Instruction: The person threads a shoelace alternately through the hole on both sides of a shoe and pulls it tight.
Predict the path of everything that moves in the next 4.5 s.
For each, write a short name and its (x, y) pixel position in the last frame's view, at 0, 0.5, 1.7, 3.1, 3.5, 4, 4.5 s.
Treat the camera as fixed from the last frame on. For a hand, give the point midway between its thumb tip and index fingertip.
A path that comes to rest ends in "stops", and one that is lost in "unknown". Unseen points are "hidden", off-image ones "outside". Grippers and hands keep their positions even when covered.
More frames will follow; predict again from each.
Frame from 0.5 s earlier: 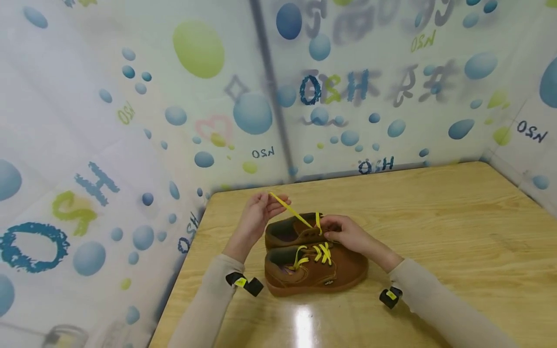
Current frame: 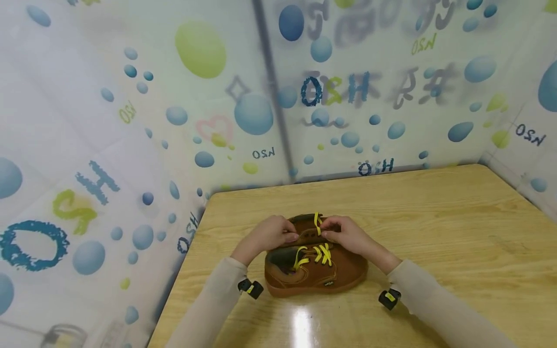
yellow shoelace: (317, 224) (291, 234) (319, 225) (317, 226) (334, 218) (343, 216) (343, 224)
right hand: (316, 232) (318, 233) (315, 224) (326, 234) (340, 207) (371, 199) (367, 221)

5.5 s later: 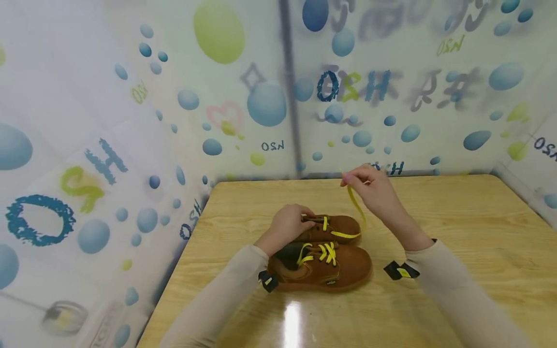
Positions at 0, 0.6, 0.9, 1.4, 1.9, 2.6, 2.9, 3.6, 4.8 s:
yellow shoelace: (357, 213) (338, 235) (336, 234) (334, 234) (334, 234) (307, 222) (308, 222) (305, 219) (322, 207)
left hand: (311, 221) (312, 222) (310, 219) (310, 218) (315, 222) (292, 221) (293, 227) (293, 208) (321, 201)
right hand: (338, 181) (319, 215) (319, 215) (314, 212) (320, 213) (325, 208) (329, 214) (323, 217) (315, 224)

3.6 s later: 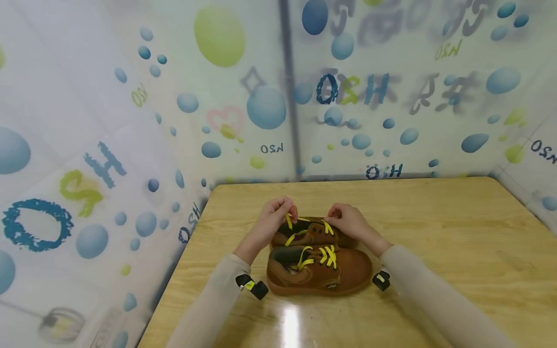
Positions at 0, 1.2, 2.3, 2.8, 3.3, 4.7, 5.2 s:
yellow shoelace: (305, 221) (322, 210) (318, 217) (319, 216) (321, 214) (330, 223) (298, 214)
left hand: (293, 210) (321, 204) (309, 231) (311, 232) (317, 232) (306, 234) (276, 200)
right hand: (323, 220) (315, 226) (317, 230) stops

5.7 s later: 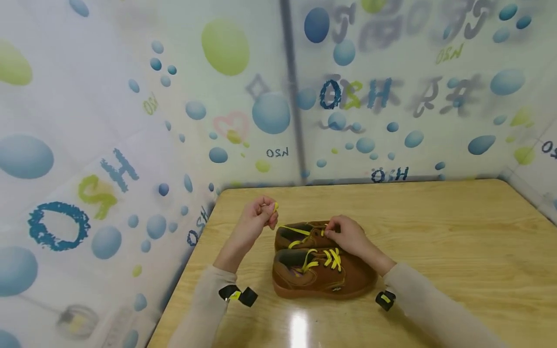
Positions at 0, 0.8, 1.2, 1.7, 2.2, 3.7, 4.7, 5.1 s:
yellow shoelace: (298, 230) (298, 231) (299, 233) (319, 229) (322, 229) (324, 225) (322, 220) (317, 228)

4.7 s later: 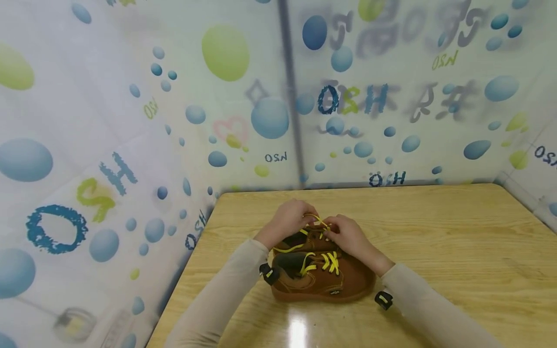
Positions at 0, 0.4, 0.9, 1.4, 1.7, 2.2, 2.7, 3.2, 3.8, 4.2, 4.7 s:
yellow shoelace: (319, 222) (314, 231) (316, 232) (314, 231) (318, 226) (319, 223) (314, 229) (314, 223) (314, 228) (310, 222) (308, 228)
left hand: (312, 219) (311, 218) (309, 232) (308, 222) (315, 220) (317, 223) (309, 226) (310, 223) (314, 221) (308, 224) (295, 229)

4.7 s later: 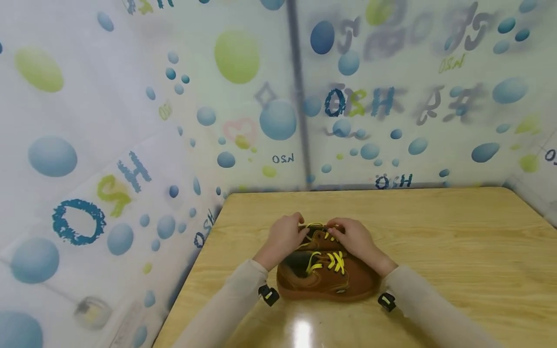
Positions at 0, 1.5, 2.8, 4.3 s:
left hand: (302, 229) (295, 229) (316, 231) (308, 236)

